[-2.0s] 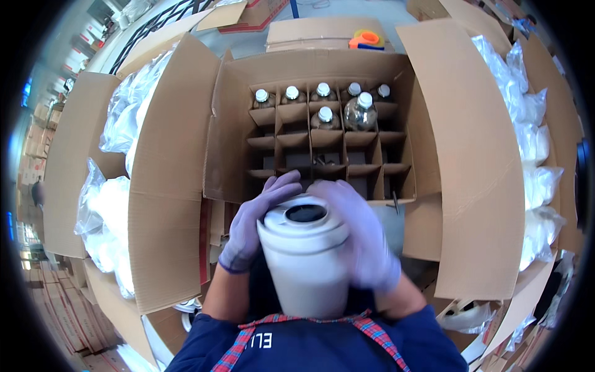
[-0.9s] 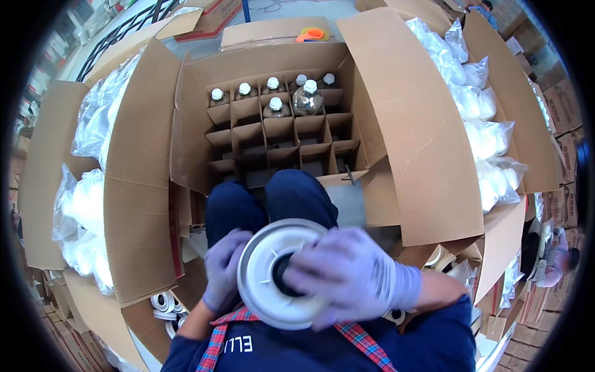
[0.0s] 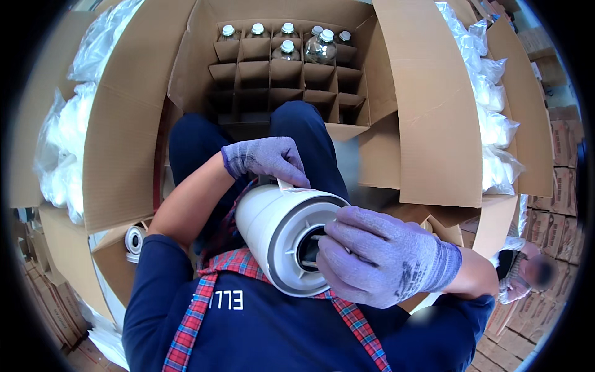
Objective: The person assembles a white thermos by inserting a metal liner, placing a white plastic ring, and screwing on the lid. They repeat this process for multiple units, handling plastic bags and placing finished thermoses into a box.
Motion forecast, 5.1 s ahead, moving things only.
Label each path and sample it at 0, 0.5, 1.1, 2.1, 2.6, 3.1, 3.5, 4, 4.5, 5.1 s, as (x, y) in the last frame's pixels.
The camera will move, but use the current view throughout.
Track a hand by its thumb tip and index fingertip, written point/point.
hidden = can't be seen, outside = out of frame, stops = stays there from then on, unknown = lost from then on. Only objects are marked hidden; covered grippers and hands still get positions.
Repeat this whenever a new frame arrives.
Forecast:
white thermos jug with handle: (284, 232) (296, 218) (304, 227) (245, 150) (261, 174) (266, 162) stops
white round base cap with black center: (311, 246) (328, 222) (339, 236) hidden hidden hidden hidden hidden hidden hidden
thin metal tool: (318, 238) (429, 209) (342, 228) hidden hidden hidden hidden hidden hidden (351, 124)
clear plastic bag: hidden hidden hidden hidden hidden (109, 67) outside (280, 41) (266, 25) (250, 87)
left hand: (300, 182)/(303, 183) (268, 191)/(265, 191) (282, 215)/(266, 206) (219, 191)/(213, 186) (235, 181)/(227, 182) (109, 78)/(104, 60) outside (223, 42)/(203, 7) (277, 38)/(265, 34) (200, 99)/(200, 100)
right hand: (341, 269)/(331, 259) (420, 223)/(412, 219) (354, 235)/(352, 226) (329, 119)/(342, 112) (381, 131)/(380, 108) (331, 106)/(327, 88) (210, 64)/(222, 13) outside (300, 28)/(294, 20) (299, 87)/(295, 79)

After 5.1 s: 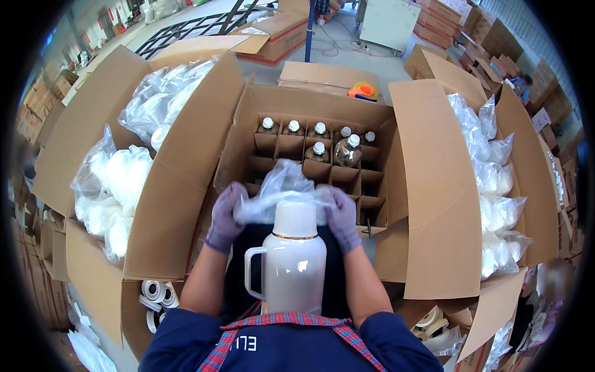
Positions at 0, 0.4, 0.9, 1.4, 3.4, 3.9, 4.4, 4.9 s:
white thermos jug with handle: (294, 265) (294, 265) (290, 274) (82, 90) hidden hidden hidden hidden
clear plastic bag: (284, 193) (275, 230) (286, 249) (70, 89) hidden hidden hidden hidden
white thermos jug with handle: hidden hidden hidden hidden (147, 46) (320, 282) (292, 238) (316, 209)
clear plastic bag: hidden hidden hidden hidden (132, 40) (437, 79) (355, 185) (362, 188)
white thermos cup lid: hidden hidden hidden hidden hidden (377, 266) (347, 262) hidden
left hand: (241, 197)/(241, 197) (257, 296)/(257, 289) (274, 271)/(274, 264) (94, 118)/(91, 113) (128, 104)/(130, 84) (288, 305)/(273, 248) (240, 243)/(248, 230) (294, 191)/(299, 199)
right hand: (325, 196)/(322, 187) (332, 262)/(325, 257) (341, 311)/(330, 307) (330, 293)/(327, 279) (319, 245)/(343, 198) (438, 132)/(449, 104) (366, 191)/(373, 186) (315, 137)/(321, 130)

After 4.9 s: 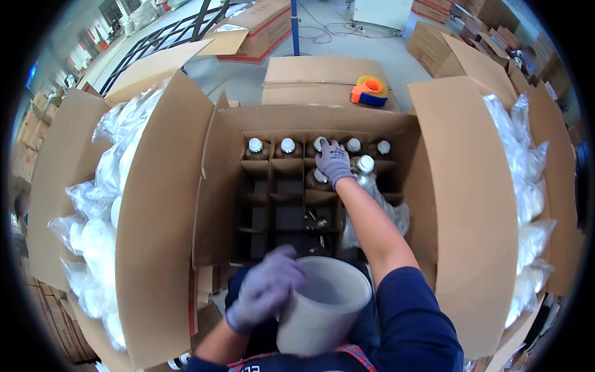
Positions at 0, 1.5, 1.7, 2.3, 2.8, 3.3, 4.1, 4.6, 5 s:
white thermos jug with handle: (321, 305) (348, 370) outside outside outside outside outside (341, 362) (348, 371)
silver thermos liner with white stopper: (320, 148) hidden hidden hidden outside outside hidden hidden hidden
white thermos cup lid: hidden outside outside (307, 364) outside outside (302, 354) (272, 354) outside
left hand: (289, 287)/(298, 288) outside/(282, 350) outside/(289, 358) outside/(291, 342) outside outside (294, 353)/(294, 339) (267, 348)/(266, 327) outside/(237, 358)
right hand: (317, 155)/(323, 144) outside/(386, 354) unknown

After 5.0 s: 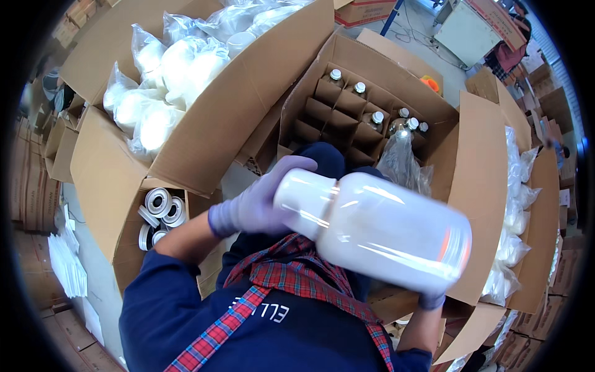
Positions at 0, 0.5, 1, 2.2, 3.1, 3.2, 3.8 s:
white thermos jug with handle: (390, 232) (363, 228) (345, 215) (341, 220) stops
white thermos cup lid: (303, 202) (310, 250) hidden (311, 270) stops
white round base cap with black center: hidden hidden hidden hidden (159, 267) (153, 261) (359, 169)
left hand: (300, 220)/(314, 173) (301, 278)/(316, 275) (352, 192)/(354, 170) (193, 207)/(193, 207) (172, 272)/(167, 271) (165, 267)/(161, 268) (318, 198)/(345, 127)
right hand: (422, 241)/(426, 218) (390, 203)/(398, 188) (365, 203)/(371, 175) (391, 314)/(390, 310) (425, 245)/(424, 235) (427, 250)/(425, 239) (404, 166)/(412, 112)

